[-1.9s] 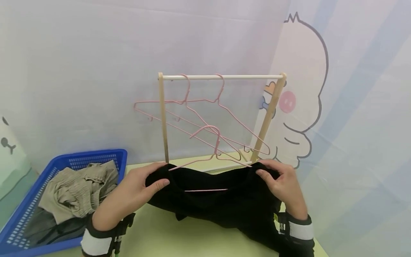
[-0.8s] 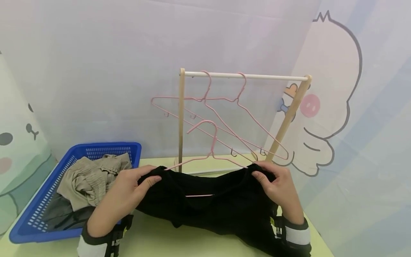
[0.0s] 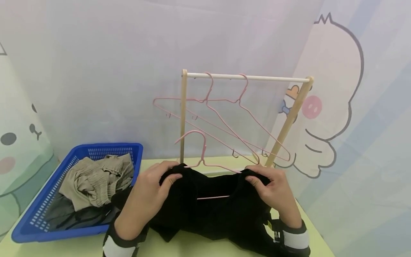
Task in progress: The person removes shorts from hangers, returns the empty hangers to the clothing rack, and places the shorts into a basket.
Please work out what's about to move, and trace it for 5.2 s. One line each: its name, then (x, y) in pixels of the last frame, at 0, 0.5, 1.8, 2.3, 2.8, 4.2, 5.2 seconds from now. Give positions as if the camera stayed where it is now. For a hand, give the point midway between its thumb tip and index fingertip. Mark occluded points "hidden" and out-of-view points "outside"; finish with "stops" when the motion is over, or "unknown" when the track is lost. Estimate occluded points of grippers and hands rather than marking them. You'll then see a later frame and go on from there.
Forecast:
black shorts: (209, 213) (205, 213) (204, 213) (202, 208) (201, 208) (199, 208) (199, 206)
pink wire hanger: (202, 180) (194, 182) (189, 182) (187, 180) (187, 180) (184, 178) (182, 177)
left hand: (185, 170) (185, 170) (181, 170) (178, 169) (178, 168) (175, 164) (172, 162)
right hand: (248, 174) (239, 174) (252, 176) (266, 181) (269, 189) (272, 193) (275, 193)

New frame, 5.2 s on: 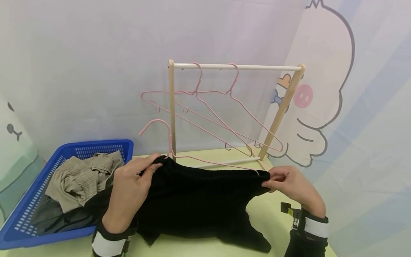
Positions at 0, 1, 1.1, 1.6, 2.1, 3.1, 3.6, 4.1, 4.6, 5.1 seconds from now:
black shorts: (191, 201) (185, 204) (185, 204) (185, 206) (184, 206) (187, 208) (188, 210) (189, 210) (189, 211) (192, 213)
pink wire hanger: (173, 173) (172, 172) (172, 172) (173, 173) (175, 174) (182, 178) (204, 171) (242, 166) (264, 167) (287, 159)
left hand: (162, 158) (163, 160) (163, 160) (165, 160) (168, 161) (174, 164) (172, 165) (172, 164) (170, 164) (182, 173)
right hand: (268, 184) (252, 193) (251, 194) (262, 177) (265, 151) (223, 169) (243, 164) (279, 163) (306, 166) (323, 164)

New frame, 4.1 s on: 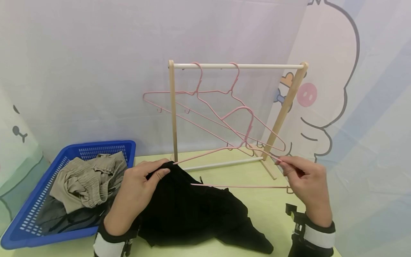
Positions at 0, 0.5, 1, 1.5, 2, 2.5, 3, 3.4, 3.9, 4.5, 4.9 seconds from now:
black shorts: (189, 211) (190, 212) (193, 214) (199, 216) stops
pink wire hanger: (243, 166) (266, 167) (289, 159) (295, 156) (295, 155) (300, 156) (302, 160) (300, 164) (289, 172) (351, 156) (346, 139)
left hand: (172, 165) (171, 165) (183, 173) (207, 200) (216, 221) (213, 207) (181, 140) (172, 118) (178, 121) stops
right hand: (281, 163) (309, 166) (326, 164) (332, 163) (332, 162) (337, 164) (344, 168) (342, 173) (337, 182) (401, 172) (401, 154)

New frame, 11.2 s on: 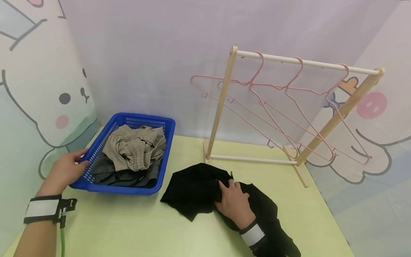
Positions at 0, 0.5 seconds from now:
right hand: (218, 189) (231, 185)

